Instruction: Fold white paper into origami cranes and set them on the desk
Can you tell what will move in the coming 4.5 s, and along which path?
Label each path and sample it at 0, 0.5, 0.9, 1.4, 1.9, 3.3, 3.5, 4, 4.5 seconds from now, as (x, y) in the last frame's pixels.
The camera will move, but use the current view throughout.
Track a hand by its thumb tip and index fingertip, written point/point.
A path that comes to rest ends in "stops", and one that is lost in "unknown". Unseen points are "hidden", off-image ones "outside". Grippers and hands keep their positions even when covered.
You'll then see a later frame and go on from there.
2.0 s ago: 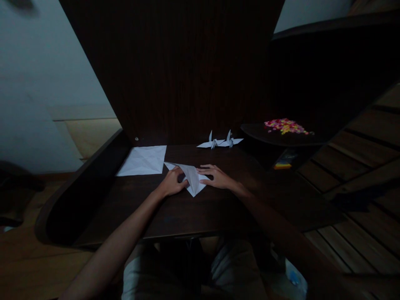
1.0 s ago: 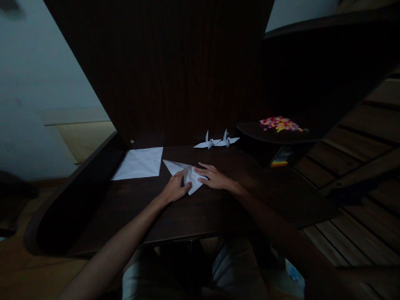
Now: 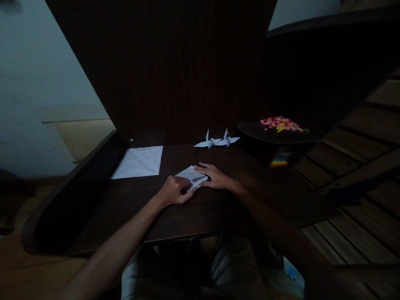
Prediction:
left hand: (194, 190)/(191, 189) (189, 183)/(193, 171) (191, 186)/(192, 175) (192, 186)/(191, 174) (180, 176)/(184, 165) (184, 176)/(191, 167) (183, 176)/(189, 166) (188, 180)/(190, 170) (185, 176)/(189, 176)
right hand: (200, 186)/(192, 169) (200, 183)/(192, 171) (202, 180)/(196, 167) (200, 177)/(195, 174) (201, 180)/(186, 178) (193, 186)/(191, 165) (196, 185)/(194, 165) (196, 182)/(194, 167) (200, 176)/(196, 170)

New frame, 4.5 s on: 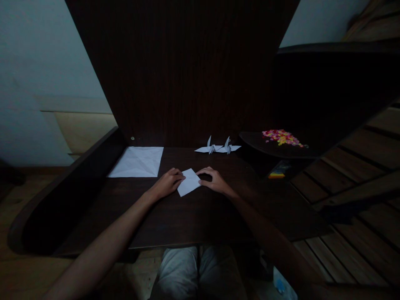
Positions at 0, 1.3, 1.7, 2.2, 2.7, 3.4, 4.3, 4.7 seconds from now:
left hand: (184, 181)/(188, 180) (185, 180)/(182, 162) (189, 184)/(187, 164) (192, 189)/(194, 180) (188, 186)/(192, 183) (187, 190)/(191, 180) (186, 182)/(186, 170) (180, 179)/(186, 174)
right hand: (199, 182)/(196, 175) (196, 180)/(192, 175) (197, 178)/(195, 165) (201, 183)/(196, 178) (198, 178)/(197, 178) (196, 179)/(192, 176) (195, 180)/(190, 177) (198, 179)/(190, 179)

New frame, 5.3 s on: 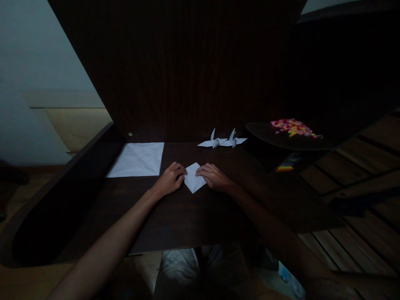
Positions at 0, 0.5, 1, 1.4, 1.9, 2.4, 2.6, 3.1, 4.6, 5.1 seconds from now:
left hand: (182, 175)/(188, 177) (183, 175)/(189, 176) (189, 177)/(190, 161) (191, 178)/(194, 172) (193, 185)/(195, 175) (194, 187)/(198, 177) (194, 189)/(197, 177) (187, 183)/(196, 175) (192, 177)/(195, 171) (192, 183)/(196, 179)
right hand: (203, 177)/(195, 177) (203, 177)/(195, 178) (203, 177)/(194, 179) (203, 178)/(193, 178) (202, 176)/(196, 175) (202, 175)/(198, 171) (207, 176)/(199, 172) (205, 174)/(200, 171) stops

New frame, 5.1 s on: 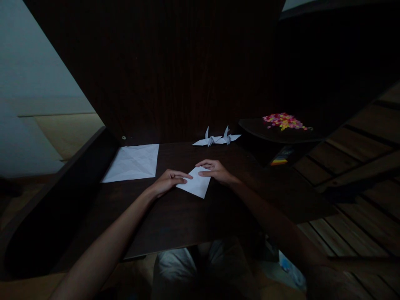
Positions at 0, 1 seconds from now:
folded white origami paper: (196, 182) (191, 170)
left hand: (188, 182)/(192, 178) (187, 175)/(187, 167)

